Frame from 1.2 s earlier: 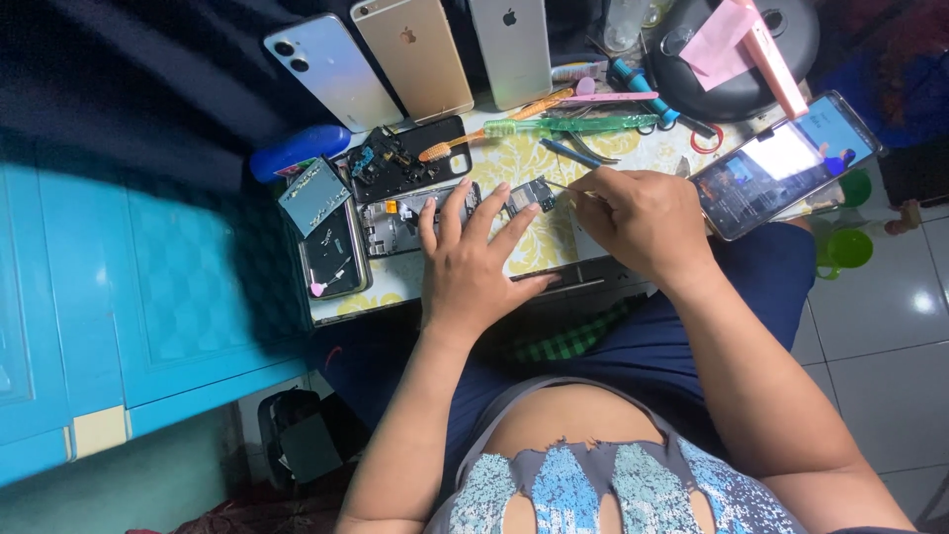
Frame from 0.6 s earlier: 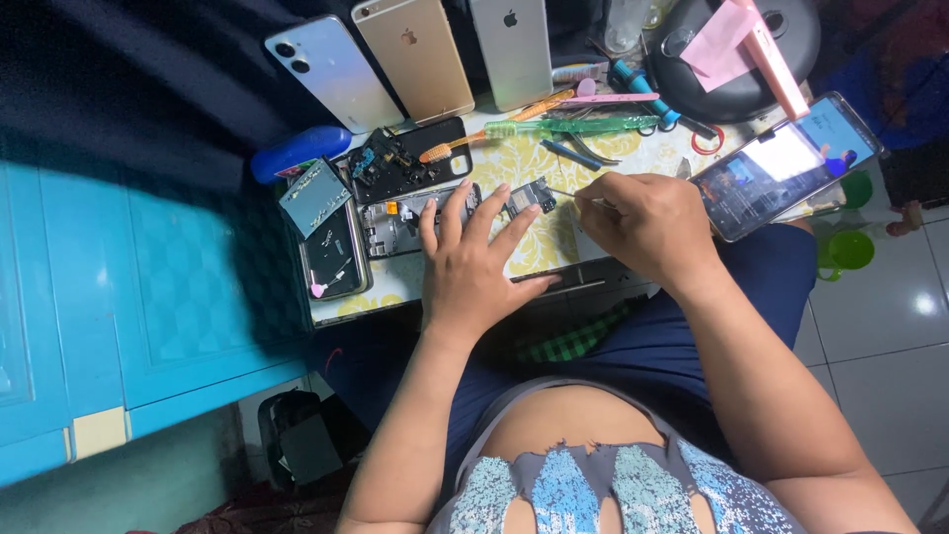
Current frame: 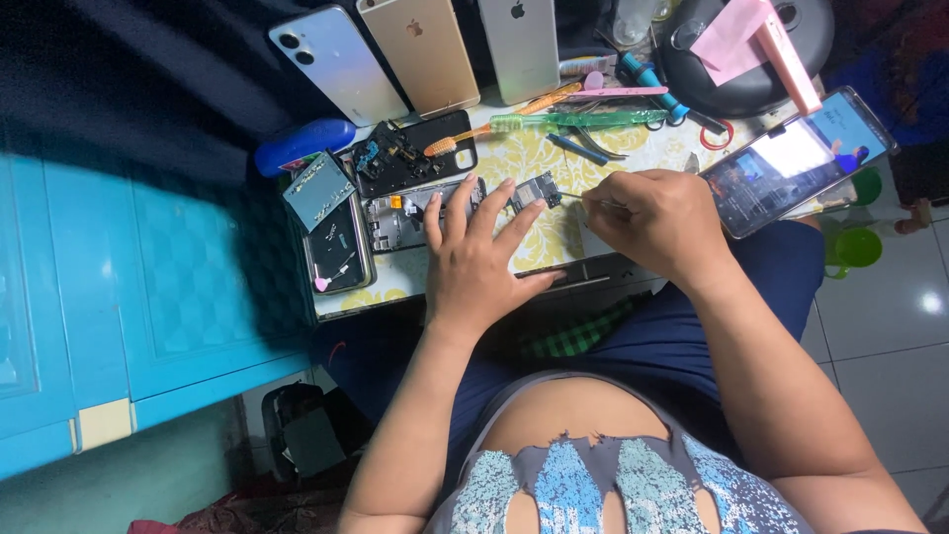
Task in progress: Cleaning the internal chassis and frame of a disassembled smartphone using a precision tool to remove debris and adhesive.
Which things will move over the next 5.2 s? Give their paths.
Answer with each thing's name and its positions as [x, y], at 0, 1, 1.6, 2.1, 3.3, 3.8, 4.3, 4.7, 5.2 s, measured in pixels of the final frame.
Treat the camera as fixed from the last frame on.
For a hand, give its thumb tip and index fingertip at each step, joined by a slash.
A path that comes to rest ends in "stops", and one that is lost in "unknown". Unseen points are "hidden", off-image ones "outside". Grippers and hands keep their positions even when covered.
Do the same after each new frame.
thin metal precision tool: [587, 200] [587, 200] [587, 199] [588, 201] hidden hidden [490, 354] [471, 349] [485, 332]
left hand: [557, 269]/[541, 203] [560, 271]/[541, 204] [557, 269]/[541, 204] [558, 271]/[542, 205] [558, 271]/[542, 206] [579, 285]/[539, 205] [472, 339]/[529, 339] [452, 333]/[505, 334] [478, 350]/[508, 329]
right hand: [600, 203]/[599, 200] [594, 203]/[598, 199] [595, 205]/[596, 198] [593, 202]/[594, 197] [590, 197]/[585, 199] [597, 210]/[602, 203] [548, 364]/[548, 401] [527, 363]/[539, 367] [608, 144]/[611, 111]

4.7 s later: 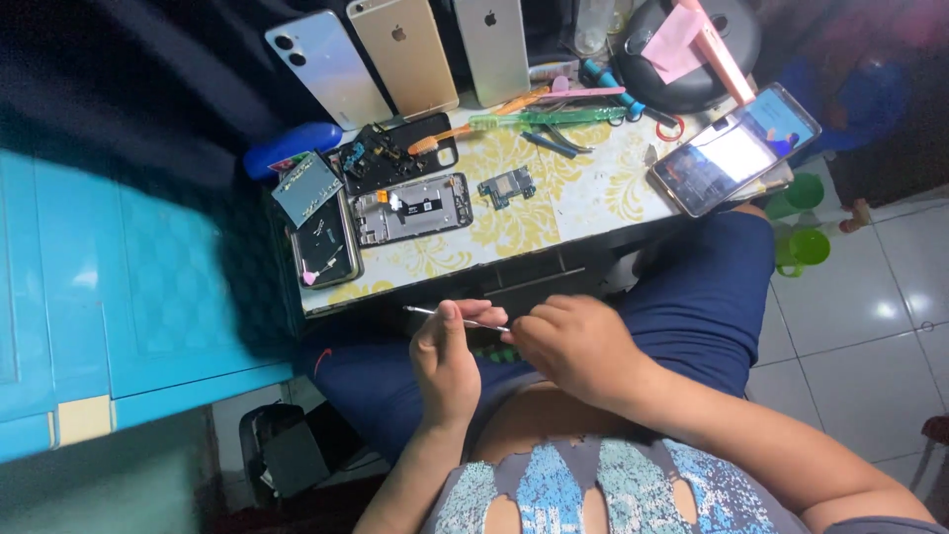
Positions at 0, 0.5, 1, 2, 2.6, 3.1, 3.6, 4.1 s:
thin metal precision tool: [458, 319] [471, 306] hidden hidden [607, 117] stops
green toothbrush: [550, 117] [548, 120] [524, 280] [661, 157] [597, 154] [541, 188] stops
left hand: [440, 305]/[490, 308] [465, 326]/[492, 308] [459, 297]/[479, 283] [576, 125]/[571, 139] [626, 168]/[644, 167] [571, 202]/[593, 213] [575, 202]/[597, 214] [572, 202]/[593, 224]
right hand: [512, 336]/[523, 339] [576, 137]/[577, 109] [561, 280]/[576, 285] [710, 205]/[702, 181] [667, 199]/[654, 167] outside outside outside

